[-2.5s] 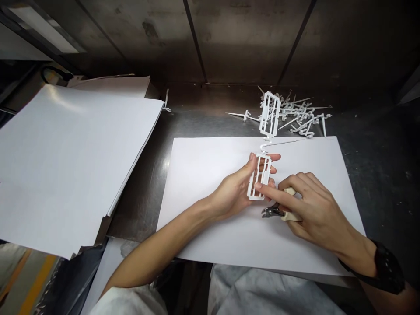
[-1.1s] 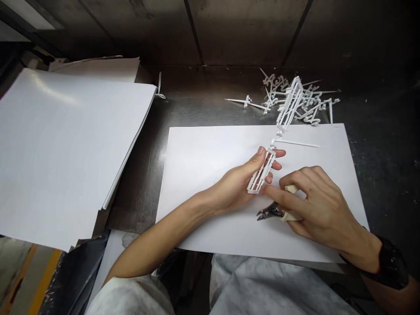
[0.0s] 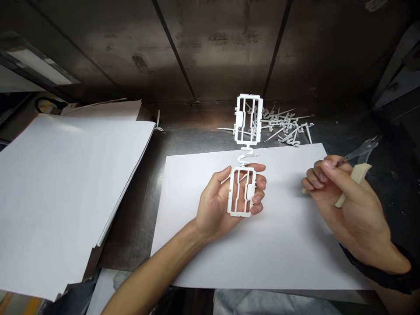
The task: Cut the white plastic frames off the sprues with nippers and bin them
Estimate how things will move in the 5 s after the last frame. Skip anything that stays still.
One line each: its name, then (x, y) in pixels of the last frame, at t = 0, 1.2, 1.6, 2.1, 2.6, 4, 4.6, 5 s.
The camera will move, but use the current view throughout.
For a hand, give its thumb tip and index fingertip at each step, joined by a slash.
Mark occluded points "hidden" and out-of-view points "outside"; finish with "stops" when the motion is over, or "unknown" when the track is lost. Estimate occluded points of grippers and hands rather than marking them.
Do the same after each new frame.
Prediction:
nippers with cream handles: (353, 168) (350, 165) (344, 172) (320, 186) (294, 197) (294, 205) (290, 205) (289, 178)
white plastic frame: (241, 192) (246, 199) (242, 188) (243, 181) (249, 190) (253, 197) (248, 194) (232, 170)
white plastic frame: (249, 119) (269, 126) (266, 126) (268, 108) (302, 139) (304, 166) (276, 167) (269, 153)
white S-shaped sprue: (245, 157) (253, 170) (253, 156) (251, 155) (270, 171) (278, 183) (270, 175) (249, 162)
left hand: (232, 166)/(264, 170) (236, 175)/(272, 192) (254, 172)/(258, 167) (258, 176)/(257, 182) (264, 188)/(264, 199) (266, 197)/(267, 212) (266, 198)/(261, 211) (247, 169)/(246, 163)
right hand: (317, 163)/(331, 171) (314, 162)/(316, 170) (318, 162)/(319, 182) (291, 186)/(299, 203) (278, 200)/(282, 205) (277, 209)/(291, 222) (280, 211)/(303, 227) (286, 179)/(279, 168)

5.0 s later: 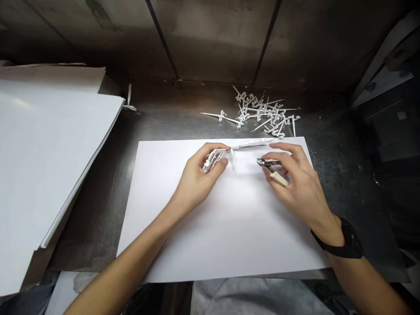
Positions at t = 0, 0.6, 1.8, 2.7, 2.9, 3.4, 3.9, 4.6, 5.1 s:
nippers with cream handles: (272, 171) (264, 171) (306, 159) (261, 187) (257, 188) (264, 181) (279, 174) (304, 161) (309, 163)
white plastic frame: (214, 159) (210, 156) (246, 154) (222, 177) (201, 189) (176, 188) stops
white plastic frame: (255, 144) (254, 136) (280, 150) (250, 202) (250, 202) (250, 202) (261, 193) (256, 170) (233, 173)
white S-shaped sprue: (233, 152) (231, 137) hidden (237, 180) (237, 180) (237, 180) (242, 171) (233, 142) (237, 141)
left hand: (231, 160)/(230, 153) (223, 158)/(225, 147) (262, 159)/(259, 163) (233, 169)/(233, 170) (207, 173)/(200, 180) (177, 172)/(168, 170) (247, 167)/(247, 169) (260, 169)/(262, 154) (247, 156)/(247, 165)
right hand: (269, 171)/(263, 160) (266, 174)/(252, 161) (298, 158)/(293, 138) (256, 194)/(262, 188) (252, 196)/(256, 183) (261, 185)/(261, 177) (266, 175)/(274, 184) (280, 166)/(276, 160) (290, 163)/(283, 182)

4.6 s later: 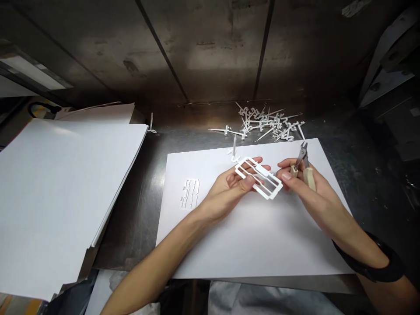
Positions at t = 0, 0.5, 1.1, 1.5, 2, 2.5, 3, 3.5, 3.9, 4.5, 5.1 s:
nippers with cream handles: (304, 166) (306, 169) (294, 174) (292, 176) (302, 174) (299, 179) (290, 189) (284, 196) (285, 197) (286, 203) (287, 203)
white plastic frame: (259, 178) (238, 182) (240, 184) (242, 183) (218, 183) (223, 188) (240, 183) (242, 187) (242, 188) (244, 194) (244, 193)
white S-shaped sprue: (235, 155) (238, 153) (241, 153) (243, 153) (222, 151) (223, 157) (262, 168) (264, 173) (266, 176) (267, 183) (267, 183)
left hand: (258, 177)/(263, 162) (248, 166)/(250, 174) (225, 155)/(252, 173) (245, 165)/(253, 175) (226, 161)/(231, 178) (219, 152)/(244, 182) (256, 188)/(251, 187) (256, 195)/(256, 190) (258, 195)/(256, 195) (257, 196)/(257, 204) (256, 195)/(256, 207)
right hand: (281, 172)/(279, 167) (289, 170)/(284, 188) (279, 181)/(271, 190) (277, 183)/(270, 193) (285, 182)/(276, 193) (281, 189)/(277, 200) (273, 192)/(282, 200) (270, 201)/(282, 209) (270, 203)/(278, 210) (268, 211)/(287, 223) (270, 209)/(281, 218)

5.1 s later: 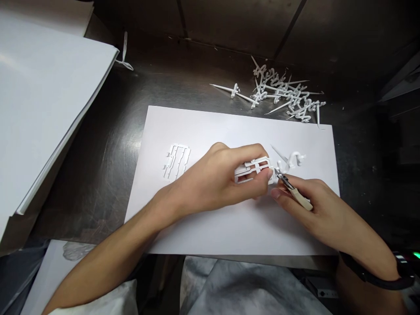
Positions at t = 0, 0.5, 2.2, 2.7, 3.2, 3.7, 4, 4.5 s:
nippers with cream handles: (293, 189) (304, 175) hidden hidden hidden (284, 167) (284, 167) (280, 169)
white plastic frame: (254, 170) (252, 164) hidden hidden (162, 124) stops
white S-shaped sprue: (292, 161) (281, 124) hidden hidden hidden hidden hidden hidden
white plastic frame: hidden hidden hidden hidden hidden (254, 140) (250, 142) (257, 150)
white plastic frame: hidden hidden hidden hidden hidden hidden (251, 23) outside
white S-shaped sprue: hidden hidden hidden hidden hidden (269, 53) (250, 86) (262, 93)
left hand: (272, 174)/(267, 189) (269, 168)/(265, 175) unknown
right hand: (271, 192)/(280, 203) (280, 175)/(299, 195) unknown

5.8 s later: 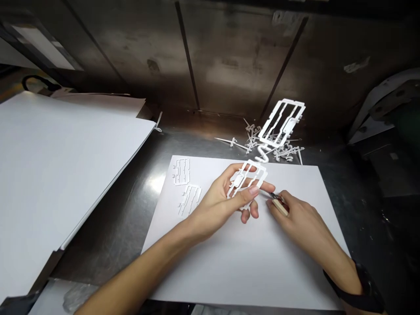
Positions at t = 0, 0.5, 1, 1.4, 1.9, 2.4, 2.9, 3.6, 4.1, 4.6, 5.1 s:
nippers with cream handles: (278, 203) (278, 203) (276, 204) (284, 201) (294, 213) (296, 216) (295, 216) (290, 217) (287, 215) (292, 204) (311, 202)
white plastic frame: (247, 181) (245, 181) (255, 190) (254, 188) (251, 195) (252, 197) (253, 199) (253, 198) (252, 200) (233, 202) (239, 207)
white plastic frame: (282, 123) (248, 119) (276, 118) (286, 127) (327, 162) (326, 172) (326, 177) (312, 179) (276, 179) (276, 179) (259, 185)
white S-shaped sprue: (263, 154) (247, 148) (264, 155) (268, 159) (285, 181) (287, 187) (287, 190) (281, 191) (268, 188) (268, 188) (250, 197)
left hand: (263, 188)/(257, 176) (226, 157)/(261, 167) (234, 168)/(269, 179) (256, 178)/(267, 185) (270, 206)/(269, 196) (271, 209)/(271, 200) (267, 205)/(270, 201) (266, 208)/(268, 206) (265, 206)/(266, 203) (245, 191)/(235, 185) (259, 179)/(257, 194)
right hand: (272, 203)/(279, 211) (272, 203)/(284, 213) (272, 204)/(278, 212) (275, 202)/(286, 214) (276, 212)/(282, 221) (278, 216)/(289, 228) (277, 217)/(286, 228) (274, 218)/(285, 233) (273, 215)/(299, 237) (279, 205)/(298, 220) (288, 199)/(285, 187)

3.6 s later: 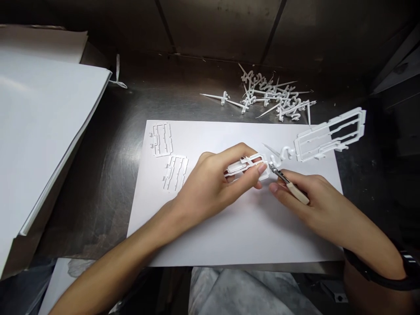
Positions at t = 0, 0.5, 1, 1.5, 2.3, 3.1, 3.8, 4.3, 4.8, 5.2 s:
nippers with cream handles: (289, 185) (286, 183) (292, 170) (320, 167) (336, 152) (325, 154) (327, 152) (323, 153) (318, 156) (319, 155)
white plastic frame: (246, 166) (245, 169) (222, 172) (226, 178) hidden hidden hidden hidden hidden hidden
white plastic frame: (330, 135) (277, 140) (277, 140) (253, 148) (257, 169) (223, 154) (227, 153) (228, 154) (224, 160) (232, 173)
white S-shaped sprue: (283, 155) (265, 152) (265, 152) (241, 165) (233, 127) (211, 94) (217, 99) (219, 100) (223, 105) (242, 122)
left hand: (261, 177)/(265, 174) (260, 175)/(262, 171) (237, 158)/(225, 152) (253, 138)/(251, 160) (264, 152)/(270, 136) (193, 110)/(253, 105) (202, 108)/(253, 107) (202, 109)/(256, 130) (214, 110)/(255, 141) (256, 143)/(257, 148)
right hand: (270, 186)/(281, 201) (269, 184)/(296, 204) (276, 172)/(297, 187) (290, 165)/(287, 151) (303, 157)/(287, 162) (295, 156)/(293, 167) (296, 157)/(295, 166) (293, 158)/(291, 169) (290, 159)/(287, 168) (290, 159)/(287, 166)

